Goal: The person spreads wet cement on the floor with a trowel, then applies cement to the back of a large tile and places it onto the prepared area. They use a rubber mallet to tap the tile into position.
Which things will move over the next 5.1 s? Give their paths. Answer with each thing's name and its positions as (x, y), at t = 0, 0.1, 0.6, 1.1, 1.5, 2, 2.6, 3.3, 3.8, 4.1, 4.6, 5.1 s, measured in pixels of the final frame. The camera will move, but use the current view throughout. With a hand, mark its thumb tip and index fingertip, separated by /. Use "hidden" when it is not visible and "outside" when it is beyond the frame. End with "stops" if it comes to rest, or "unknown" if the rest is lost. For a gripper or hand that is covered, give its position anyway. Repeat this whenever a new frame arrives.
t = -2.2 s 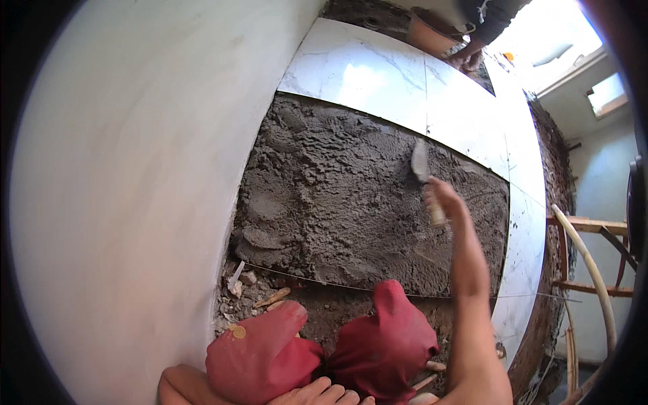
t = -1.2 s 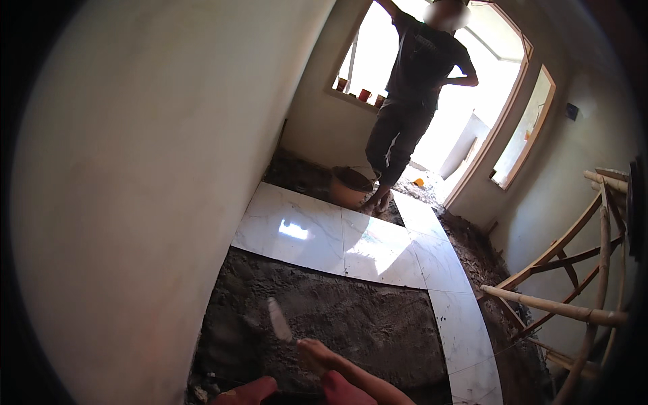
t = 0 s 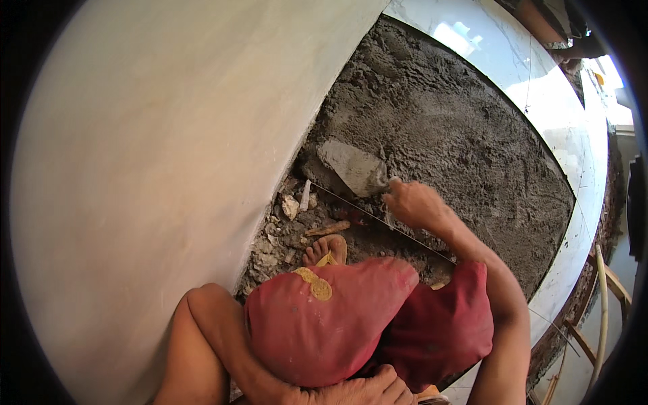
metal trowel with wooden handle: (371, 177) (379, 169) (362, 141) (426, 199) (421, 204) (491, 265) (369, 211) (451, 253) (465, 262) (498, 276) (503, 248) (468, 240)
left hand: (371, 400)/(384, 385) (370, 391)/(383, 375) (373, 382)/(385, 366) outside/(383, 399) outside outside/(401, 399) outside/(391, 399) (395, 398)/(404, 390) (394, 398)/(401, 388) (399, 395)/(406, 387) (397, 393)/(401, 383) (389, 390)/(395, 378)
right hand: (390, 197)/(401, 191) (404, 189)/(415, 181) (386, 150)/(396, 149) (446, 215)/(445, 225) (433, 226)/(443, 223) (477, 291)/(482, 287) (381, 222)/(372, 227) (455, 266)/(445, 268) (452, 290)/(461, 285) (485, 294)/(488, 297) (496, 269)/(501, 271) (468, 263)/(461, 264)

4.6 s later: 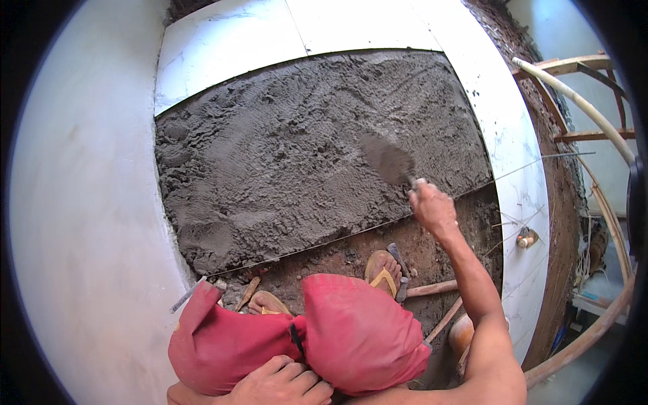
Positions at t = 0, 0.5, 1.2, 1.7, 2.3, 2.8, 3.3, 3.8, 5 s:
metal trowel with wooden handle: (400, 171) (347, 205) (251, 173) (221, 230) (302, 187) (321, 144) (357, 124) (349, 89) (437, 114)
left hand: (325, 401)/(318, 392) (318, 401)/(313, 389) outside/(311, 399) outside/(311, 393) outside/(323, 388) outside/(326, 392) (322, 402)/(326, 388) (325, 404)/(334, 386) (345, 399)/(339, 393)
right hand: (411, 194)/(420, 188) (364, 223)/(363, 227) (257, 175)/(260, 182) (232, 230)/(238, 235) (323, 189)/(325, 197) (336, 145)/(339, 157) (375, 138)/(380, 131) (360, 92)/(359, 102) (447, 125)/(453, 124)

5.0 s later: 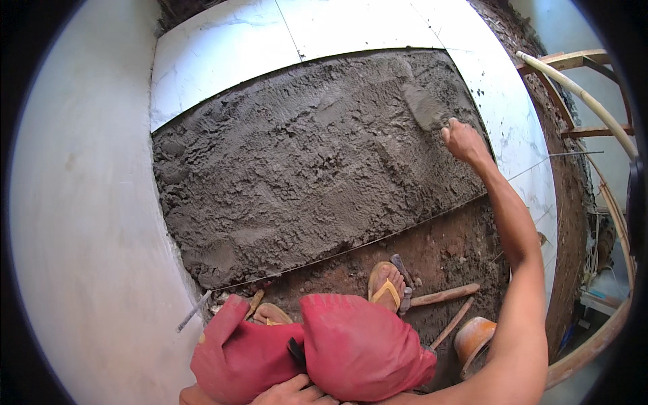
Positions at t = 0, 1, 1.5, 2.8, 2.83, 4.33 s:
metal trowel with wooden handle: (435, 117) (387, 214) (479, 167) (421, 104) (421, 99) (435, 75)
left hand: outside outside/(367, 395) outside outside outside/(376, 404) (382, 391)/(387, 369)
right hand: (447, 129)/(453, 127) (406, 234)/(412, 225) (482, 182)/(487, 181) (432, 118)/(438, 118) (433, 113)/(440, 112) (437, 75)/(432, 83)

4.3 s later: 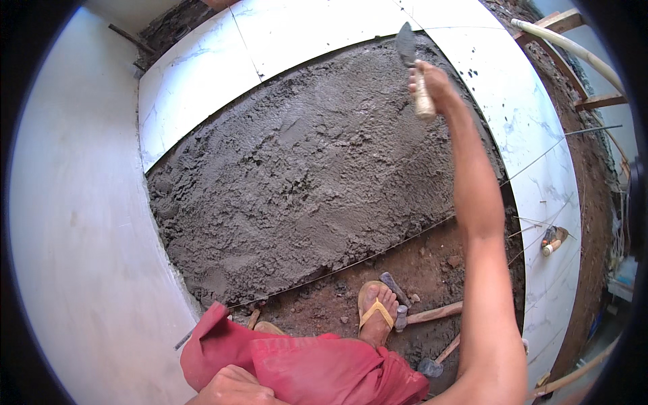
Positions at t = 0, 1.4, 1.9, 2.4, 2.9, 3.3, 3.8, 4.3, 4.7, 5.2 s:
metal trowel with wooden handle: (412, 63) (408, 29) (404, 35) (331, 70) (409, 42) (440, 61) (385, 187) (323, 215) (436, 171) (419, 220)
left hand: outside outside/(278, 387) outside/(283, 395) outside outside outside outside outside outside outside
right hand: (414, 62)/(411, 73) (407, 28)/(396, 25) (403, 36)/(392, 34) (337, 69)/(327, 74) (420, 58)/(423, 56) (446, 76)/(450, 75) (390, 208)/(393, 187) (345, 249)/(354, 234) (438, 197)/(450, 190) (423, 255)/(433, 247)

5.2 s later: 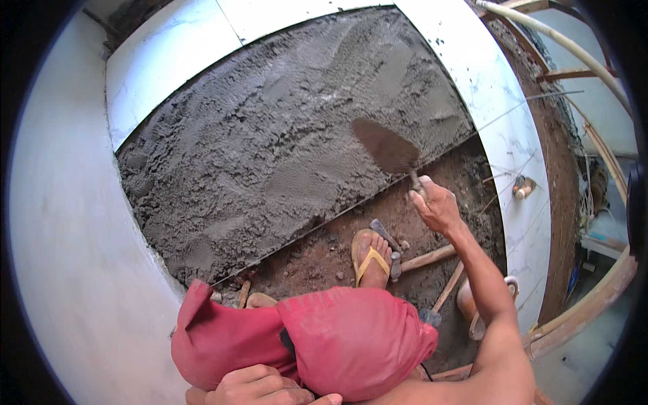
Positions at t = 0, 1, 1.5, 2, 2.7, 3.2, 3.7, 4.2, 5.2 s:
metal trowel with wooden handle: (401, 160) (437, 132) (396, 74) (393, 72) (386, 26) (345, 97) (308, 48) (276, 74) (312, 31)
left hand: (320, 404)/(339, 392) (315, 403)/(330, 393) (325, 400)/(334, 394) (329, 397)/(334, 394) (325, 398)/(324, 394) outside/(328, 391) outside/(326, 394) outside/(325, 390) outside/(326, 393)
right hand: (410, 192)/(417, 184) (440, 133)/(430, 139) (404, 75)/(399, 86) (409, 86)/(413, 88) (394, 46)/(395, 43) (372, 115)/(372, 105) (330, 56)/(336, 55) (284, 78)/(294, 86) (334, 51)/(333, 46)

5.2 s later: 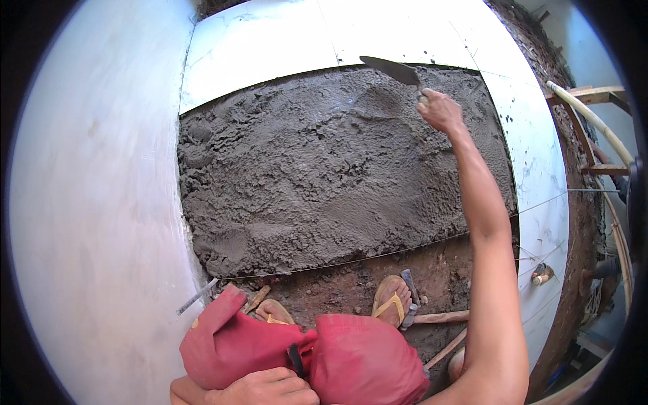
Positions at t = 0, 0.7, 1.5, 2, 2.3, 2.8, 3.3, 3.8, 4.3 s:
metal trowel with wooden handle: (410, 80) (458, 176) (387, 229) (444, 235) (415, 238) (387, 219) (378, 211) (368, 233) (450, 336)
left hand: outside outside outside outside outside outside outside outside (334, 401)/(356, 389)
right hand: (424, 107)/(424, 101) (455, 200)/(460, 195) (384, 260)/(392, 256) (439, 262)/(439, 268) (425, 248)/(412, 256) (396, 226)/(385, 238) (387, 237)/(395, 235) (373, 263)/(382, 259) (433, 346)/(438, 346)

